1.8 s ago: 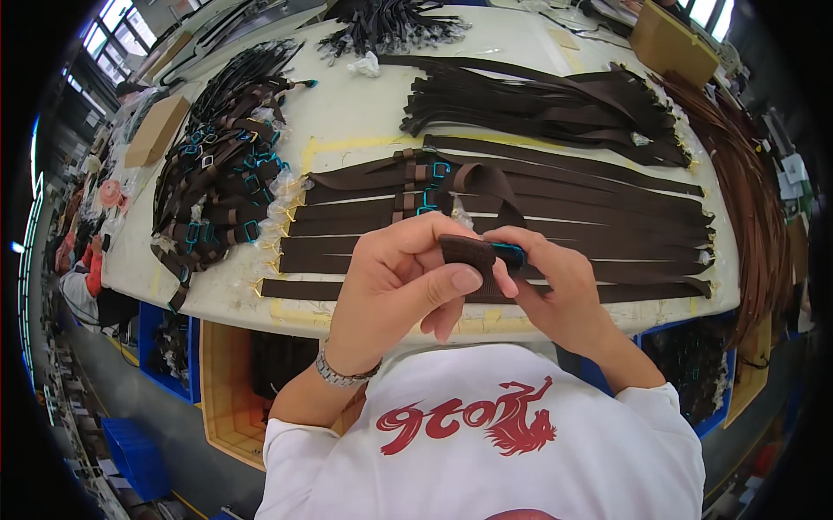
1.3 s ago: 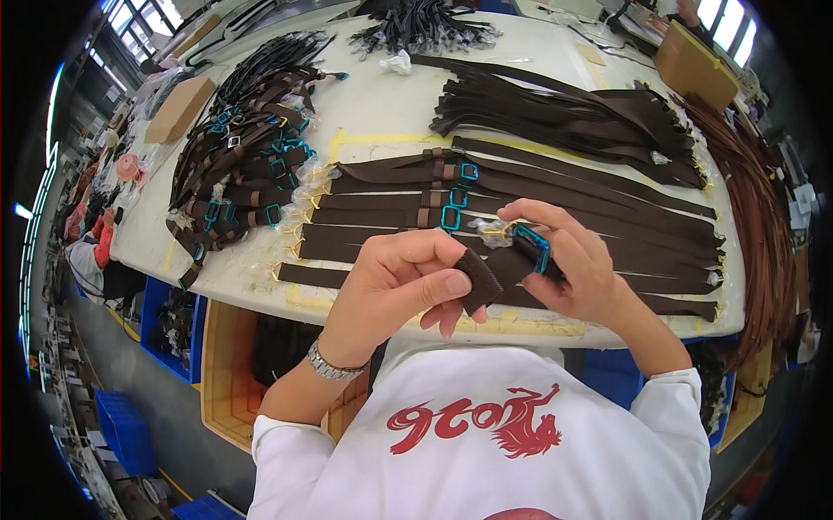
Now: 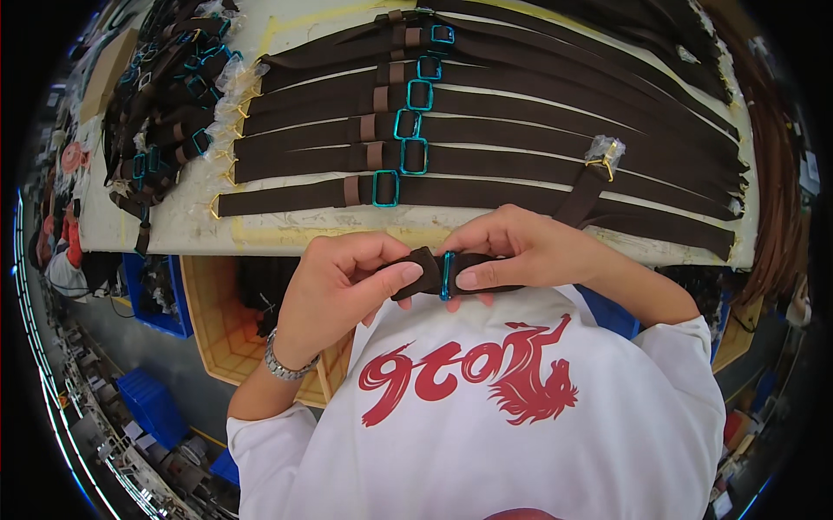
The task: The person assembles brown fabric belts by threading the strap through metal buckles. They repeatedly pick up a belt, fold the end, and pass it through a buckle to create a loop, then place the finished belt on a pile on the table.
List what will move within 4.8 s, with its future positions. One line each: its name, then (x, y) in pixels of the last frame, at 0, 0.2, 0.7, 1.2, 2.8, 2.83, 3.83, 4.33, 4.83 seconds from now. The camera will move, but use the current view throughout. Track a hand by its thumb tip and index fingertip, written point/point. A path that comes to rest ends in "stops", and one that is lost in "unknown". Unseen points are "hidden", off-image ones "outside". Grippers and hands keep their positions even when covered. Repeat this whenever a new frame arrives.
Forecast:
brown belt with teal buckle: (446, 276) (444, 280) (450, 315) (440, 285) (456, 289) (455, 291) (448, 300) (455, 300) (454, 260)
left hand: (412, 271)/(414, 272) (409, 270)/(416, 273) (435, 320)/(426, 333) (425, 283)/(428, 298) (444, 299)/(442, 297) (444, 297)/(444, 295) (442, 294)/(456, 261) (461, 284)/(465, 264) (465, 216)/(473, 218)
right hand: (462, 288)/(432, 275) (452, 283)/(432, 281) (462, 315)/(443, 299) (461, 316)/(445, 259) (472, 320)/(455, 268) (472, 319)/(456, 267) (464, 328)/(448, 282) (465, 330)/(442, 268) (539, 228)/(506, 178)

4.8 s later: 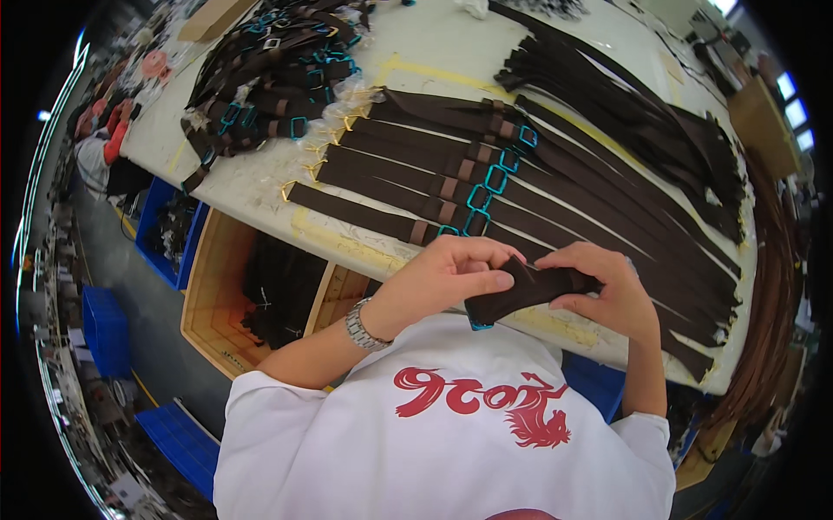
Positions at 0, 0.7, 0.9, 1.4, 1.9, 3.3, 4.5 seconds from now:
brown belt with teal buckle: (484, 315) (493, 313) (499, 323) (501, 326) (506, 302) (497, 310) (491, 321)
left hand: (508, 281)/(511, 286) (525, 287)/(523, 282) (528, 308)/(527, 300) (528, 317)/(532, 305) (518, 272)/(521, 270) (515, 289)/(511, 292) (498, 295)/(487, 293)
right hand: (555, 311)/(544, 265) (563, 303)/(553, 256) (566, 310)/(556, 262) (572, 315)/(557, 265) (576, 245)/(551, 244) (518, 262)/(515, 264) (534, 246)/(495, 266)

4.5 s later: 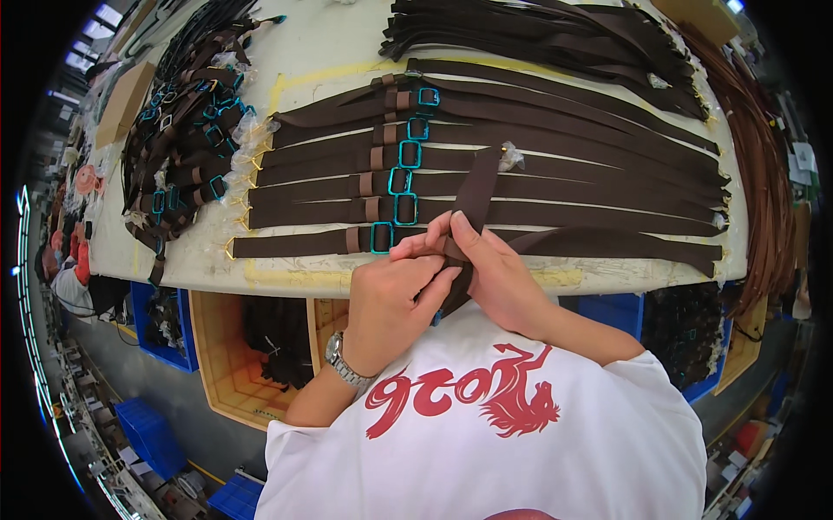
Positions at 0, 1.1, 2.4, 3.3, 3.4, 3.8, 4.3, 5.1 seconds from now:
brown belt with teal buckle: (449, 302) (462, 327) (459, 336) (427, 351) (424, 353) (471, 350) (444, 367) (520, 336)
left hand: (449, 271)/(437, 273) (386, 281)/(377, 293) (414, 389)/(414, 352) (382, 346)/(393, 318) (395, 385)/(412, 312) (442, 388)/(448, 332) (430, 402)/(428, 354) (380, 329)/(376, 334)
right hand: (461, 210)/(429, 246) (409, 306)/(411, 310) (474, 372)/(474, 361) (439, 367)/(472, 368) (429, 368)/(469, 376) (452, 369)/(481, 381) (513, 380)/(540, 368) (503, 355)/(513, 360)

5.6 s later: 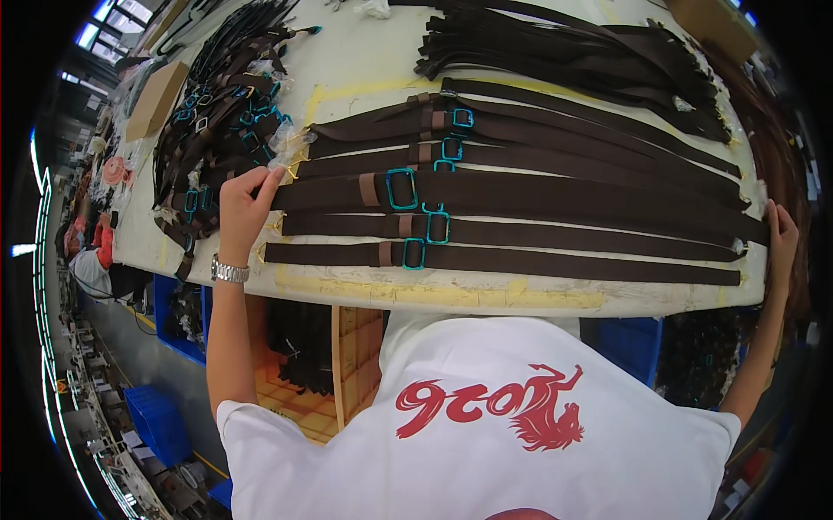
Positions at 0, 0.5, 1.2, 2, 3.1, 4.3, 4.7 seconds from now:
brown belt with teal buckle: (401, 190) (444, 139) stops
long brown fabric strap: hidden hidden (535, 67) (565, 107) (463, 224) (601, 224) (597, 215)
short brown strap with gold buckle: hidden hidden hidden hidden hidden (316, 128) (400, 171)
short brown strap with teal buckle: hidden hidden hidden hidden hidden (281, 111) (301, 135)
left hand: (281, 170)/(268, 187) (333, 136)/(313, 150) (411, 190)/(411, 185) (329, 138)/(347, 136) (438, 217)/(443, 223) (295, 139)/(308, 119) (395, 185)/(405, 159)
right hand: (771, 203)/(772, 218) (732, 185)/(735, 187) (487, 72)/(484, 64) (565, 103)/(554, 87) (464, 265)/(459, 254) (421, 186)/(411, 222) (439, 166)/(436, 190)

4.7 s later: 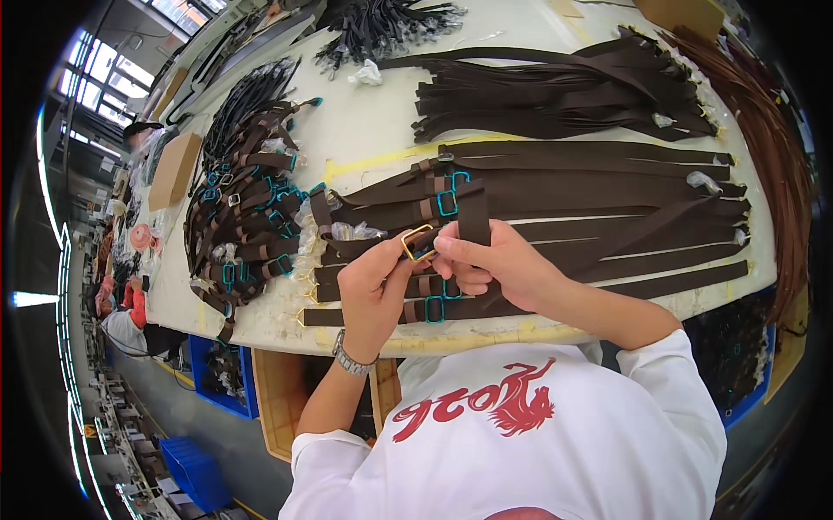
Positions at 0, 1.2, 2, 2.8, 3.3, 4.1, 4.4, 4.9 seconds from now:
long brown fabric strap: (579, 257) (593, 257) (554, 266) (565, 257) (567, 247) (566, 255) (552, 259) (535, 269)
short brown strap with gold buckle: (411, 244) (426, 279) (400, 286) (398, 286) (391, 283) (395, 290) (395, 288) (397, 298)
left hand: (409, 256)/(414, 234) (486, 319)/(481, 274) (469, 336)/(457, 285) (457, 336)/(442, 283) (448, 325)/(426, 276) (457, 343)/(441, 294) (456, 334)/(432, 283) (461, 367)/(449, 313)
right hand: (441, 240)/(442, 259) (488, 287)/(491, 299) (484, 305)/(475, 328) (488, 277)/(474, 301) (478, 291)/(488, 268) (490, 243)/(478, 255) (464, 292)/(458, 303) (463, 341)/(466, 356)

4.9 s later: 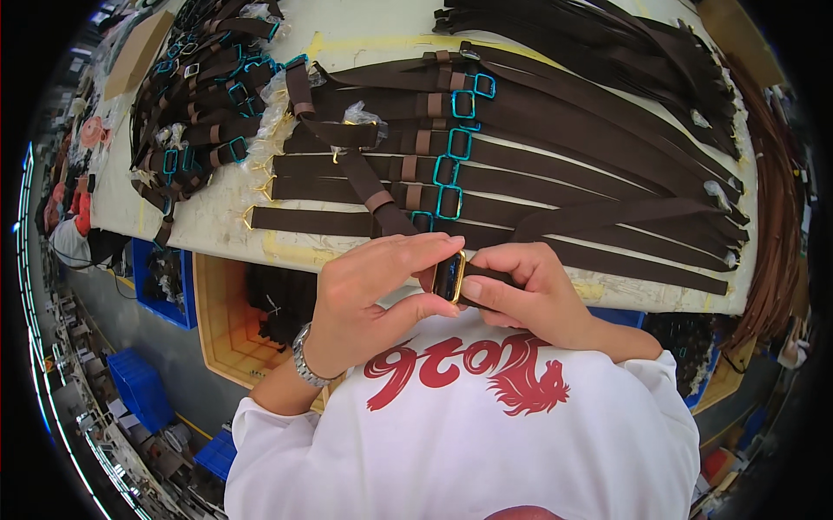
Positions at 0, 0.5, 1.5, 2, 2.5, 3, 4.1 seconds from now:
short brown strap with gold buckle: (387, 211) (393, 214) (399, 213) (397, 221) (402, 220) (403, 205) (420, 221)
left hand: (455, 315)/(456, 245) (454, 308)/(448, 244) (451, 319)/(460, 266) (454, 331)/(464, 276) (449, 326)/(454, 264) (443, 311)/(470, 264) (438, 306)/(426, 294)
right hand: (466, 284)/(461, 302) (463, 280)/(464, 304) (465, 296)/(475, 294) (468, 302)/(458, 323) (471, 301)/(461, 317) (458, 300)/(435, 239) (458, 319)/(455, 284)

